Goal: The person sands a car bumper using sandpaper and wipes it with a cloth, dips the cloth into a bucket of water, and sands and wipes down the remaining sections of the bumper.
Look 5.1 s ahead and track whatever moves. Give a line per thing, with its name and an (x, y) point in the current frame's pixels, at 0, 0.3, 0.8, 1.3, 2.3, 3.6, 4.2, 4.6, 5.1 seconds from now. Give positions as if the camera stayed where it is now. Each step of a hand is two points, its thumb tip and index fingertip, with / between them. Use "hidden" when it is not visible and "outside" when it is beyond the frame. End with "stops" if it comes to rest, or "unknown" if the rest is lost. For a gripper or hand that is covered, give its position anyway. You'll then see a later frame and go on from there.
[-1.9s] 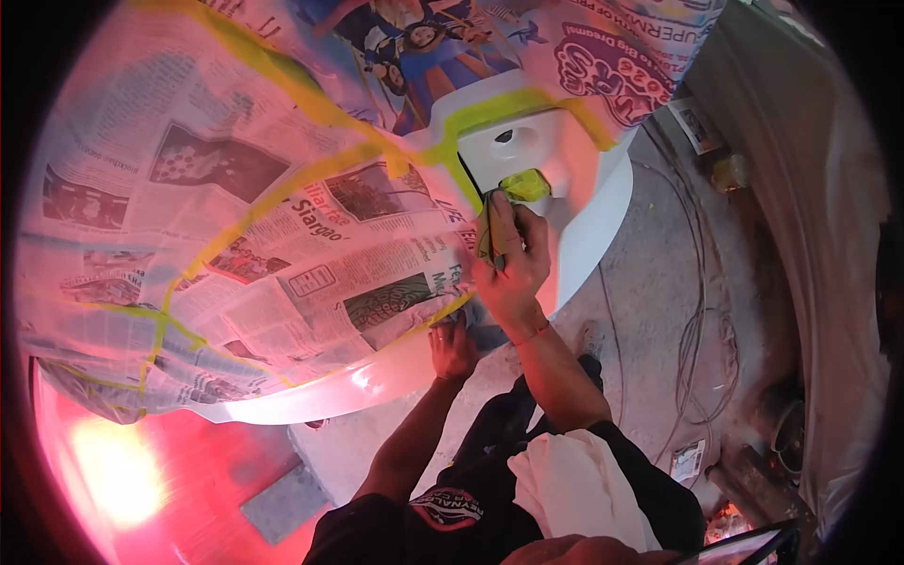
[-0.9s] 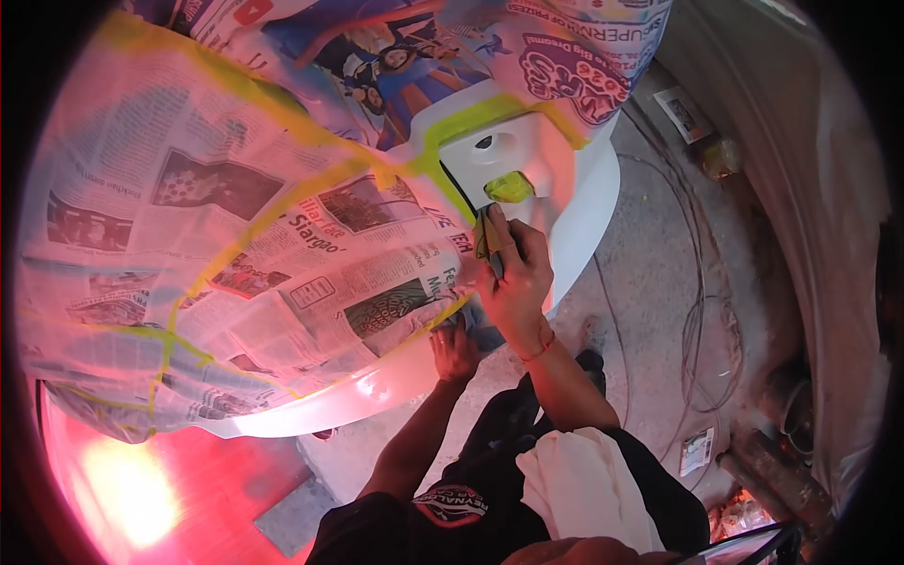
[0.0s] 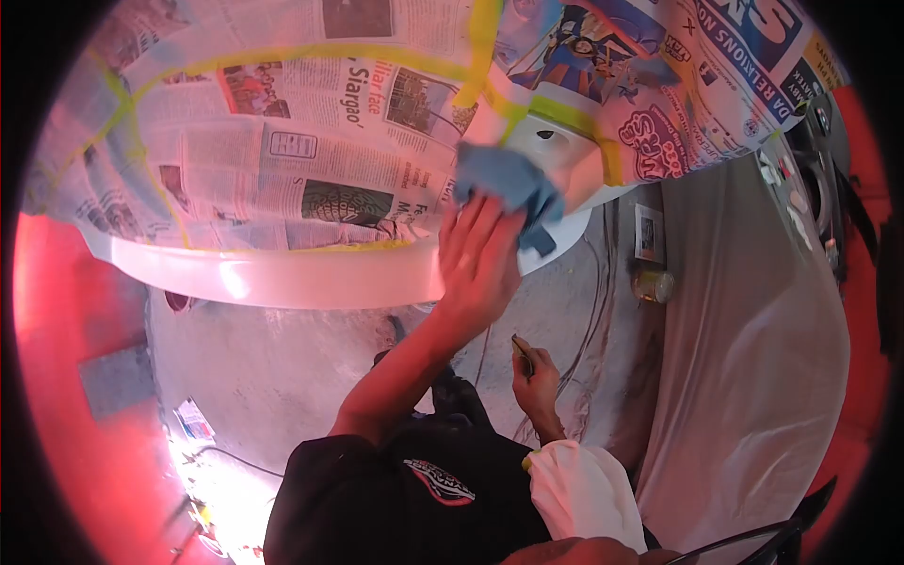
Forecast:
folded sandpaper: (523, 353) (547, 359) (559, 376) (525, 383) (537, 407) (530, 400) (506, 391) (440, 334) (381, 288)
blue cloth: (508, 188) (488, 214) (499, 218) (423, 255) (597, 162) (248, 297) (445, 256) (352, 276) (266, 275)
left hand: (511, 232)/(513, 213) (495, 238)/(490, 218) (518, 235)/(509, 225) (435, 271)/(429, 261) (610, 210)/(611, 182) (244, 289)/(237, 286) (449, 271)/(445, 251) (349, 291)/(350, 268) (269, 288)/(260, 265)
right hand: (516, 356)/(517, 339) (540, 361)/(539, 347) (550, 378)/(551, 366) (521, 388)/(518, 371) (527, 408)/(528, 397) (525, 403)/(524, 392) (505, 391)/(501, 387) (429, 339)/(443, 318) (369, 304)/(385, 277)

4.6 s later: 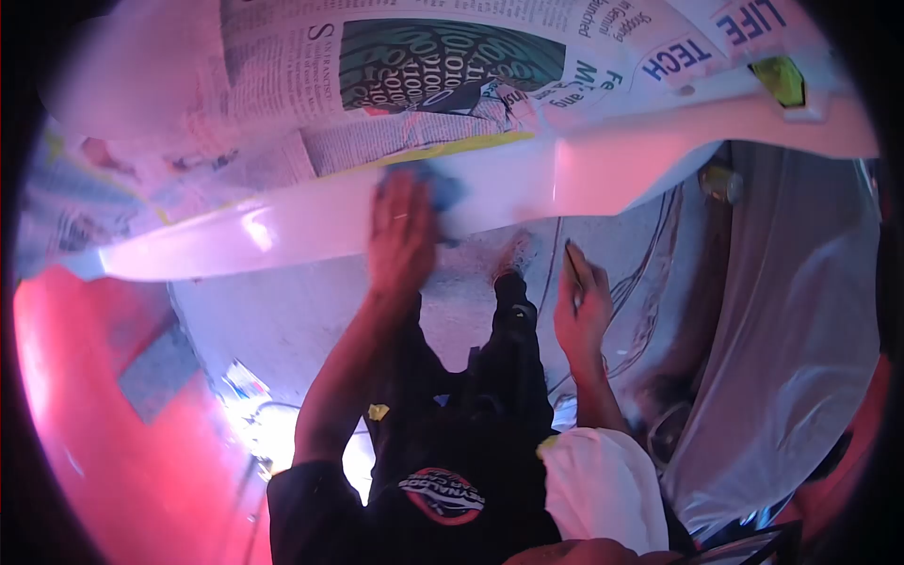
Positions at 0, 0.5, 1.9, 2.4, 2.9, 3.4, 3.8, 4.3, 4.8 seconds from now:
folded sandpaper: (573, 268) (478, 207) (524, 370) (493, 338) (545, 218) (553, 150) (538, 149) stops
blue cloth: (427, 195) (288, 221) (599, 154) (281, 222) (277, 230) stops
left hand: (425, 217)/(422, 183) (297, 237)/(276, 209) (630, 188)/(596, 137) (291, 230)/(265, 203) (281, 231)/(249, 206) (285, 244)/(258, 208) stops
right hand: (558, 277)/(575, 245) (460, 233)/(484, 191) (515, 372)/(537, 355) (484, 341)/(499, 321) (540, 212)/(552, 196) (554, 145)/(549, 159) (530, 147)/(522, 163) stops

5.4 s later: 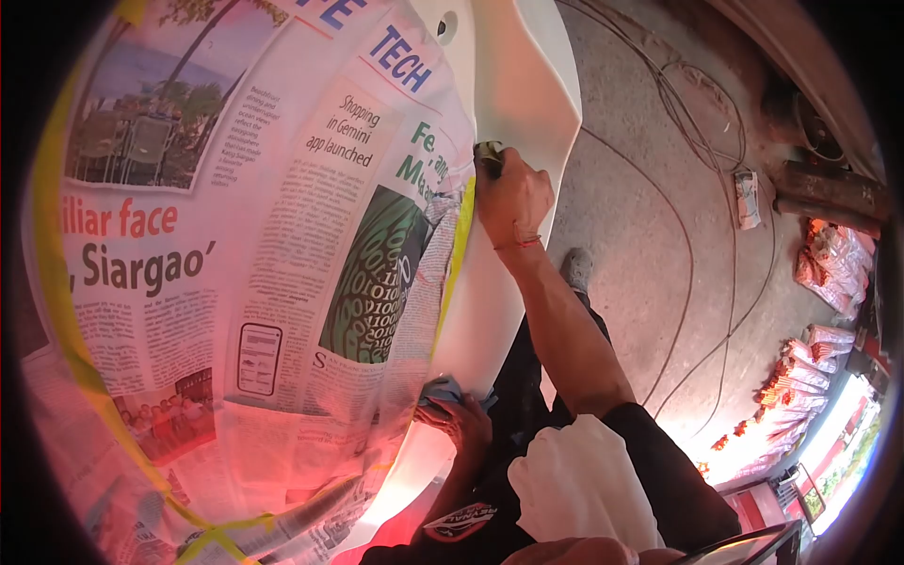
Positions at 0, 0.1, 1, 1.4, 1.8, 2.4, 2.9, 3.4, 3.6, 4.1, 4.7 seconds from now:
folded sandpaper: (489, 158) (488, 176) (492, 161) (525, 165) (593, 284) (689, 281) (663, 300) (657, 305) (654, 305) (626, 319) (632, 273)
blue cloth: (448, 394) (448, 394) (448, 396) (449, 394) (502, 223) (528, 62) (450, 381) (420, 430) (456, 359) (515, 225) (470, 340)
right hand: (483, 163)/(496, 171) (483, 179)/(496, 187) (477, 169)/(496, 171) (519, 159)/(529, 161) (587, 279)/(588, 268) (688, 276)/(685, 269) (658, 295)/(653, 288) (650, 303)/(647, 300) (645, 302)/(641, 297) (624, 320)/(621, 312) (631, 287)/(620, 270)

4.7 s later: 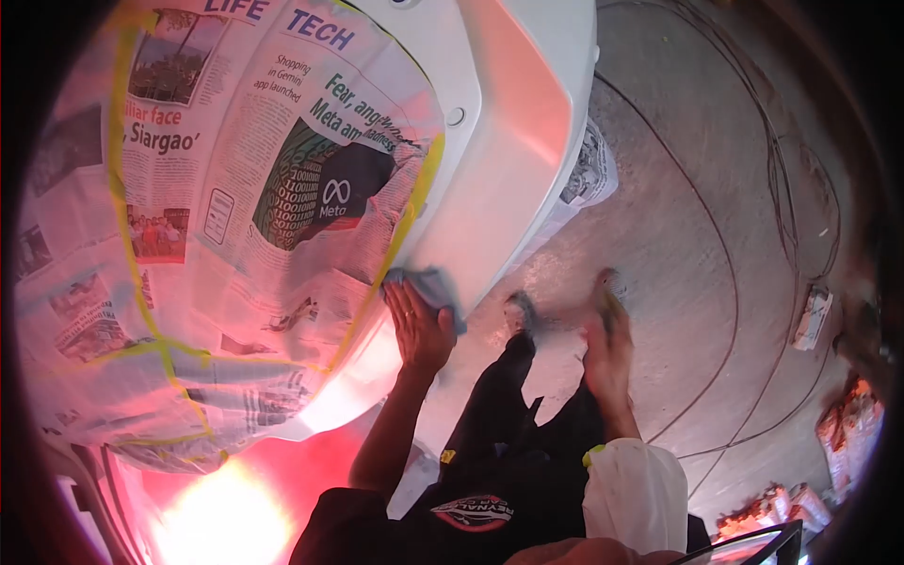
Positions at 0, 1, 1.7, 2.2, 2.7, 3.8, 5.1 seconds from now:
folded sandpaper: (609, 307) (610, 300) (642, 318) (560, 375) (495, 420) (546, 297) (587, 315)
blue cloth: (428, 294) (487, 197) (467, 231) (404, 320) (386, 359) (413, 330) (488, 218)
left hand: (449, 309)/(402, 282) (513, 211)/(470, 163) (489, 238)/(430, 212) (420, 327)/(376, 304) (401, 369)/(369, 351) (425, 344)/(401, 315) (513, 239)/(476, 194)
right hand: (597, 319)/(600, 298) (600, 309)/(603, 302) (638, 329)/(640, 326) (555, 376)/(559, 368) (489, 415)/(494, 412) (537, 305)/(537, 274) (571, 313)/(585, 295)

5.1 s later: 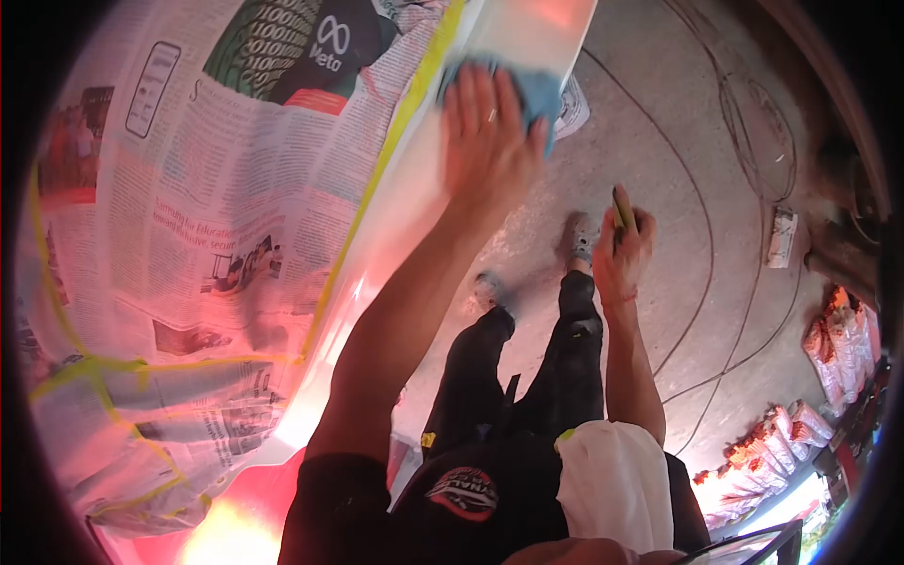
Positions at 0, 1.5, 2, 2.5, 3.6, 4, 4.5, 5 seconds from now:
folded sandpaper: (623, 213) (495, 235) (608, 270) (599, 345) (574, 391) (544, 369) (493, 419) (358, 437)
blue cloth: (511, 97) (399, 305) (548, 12) (395, 300) (320, 404) (351, 363) (294, 435) (312, 411)
left hand: (542, 121)/(496, 70) (419, 322)/(382, 290) (602, 35)/outside (386, 319)/(348, 300) (324, 403)/(298, 405) (366, 369)/(329, 355) (291, 440)/(276, 436) (323, 412)/(295, 409)
right hand: (605, 214)/(616, 192) (506, 241)/(486, 220) (597, 275)/(602, 255) (588, 343)/(594, 342) (561, 392)/(570, 387) (533, 373)/(540, 365) (486, 421)/(488, 411) (359, 441)/(353, 427)

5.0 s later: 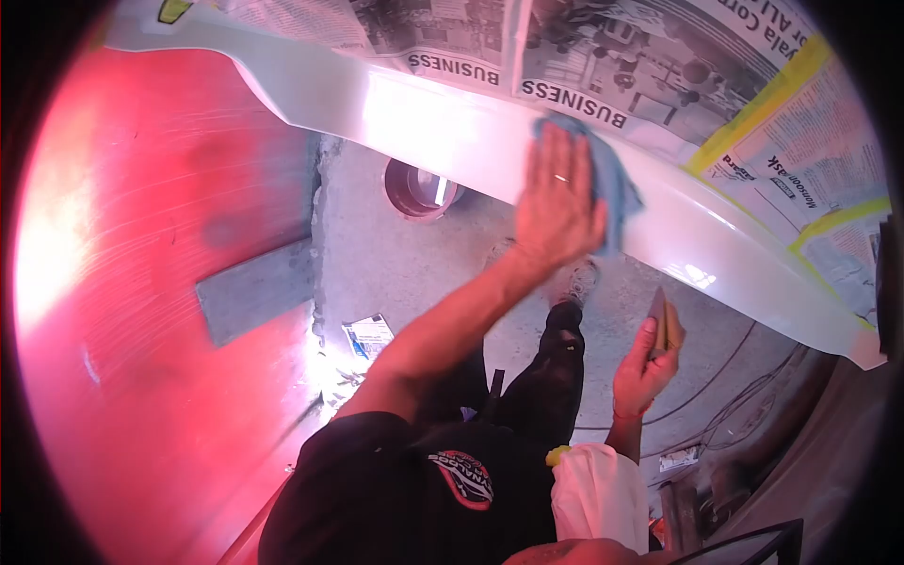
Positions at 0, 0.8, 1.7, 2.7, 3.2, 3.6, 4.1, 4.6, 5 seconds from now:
folded sandpaper: (660, 321) (532, 197) (615, 240) (517, 196) (384, 151) (550, 287) (508, 294) (265, 148) (279, 118)
blue cloth: (596, 181) (387, 200) (507, 157) (503, 275) (374, 211) (335, 165) (381, 179) (389, 249) (362, 249)
left hand: (601, 204)/(574, 136) (361, 216)/(371, 222) (554, 204)/(531, 161) (478, 298)/(488, 274) (365, 231)/(363, 213) (385, 99)/(364, 70) (432, 185)/(430, 138) (376, 232)/(380, 222) (359, 243)/(364, 232)
right hand: (648, 323)/(660, 300) (546, 212)/(531, 172) (622, 267)/(613, 219) (526, 210)/(509, 171) (397, 160)/(383, 135) (540, 295)/(547, 268) (499, 303)/(503, 285) (280, 154)/(250, 129) (295, 128)/(267, 106)

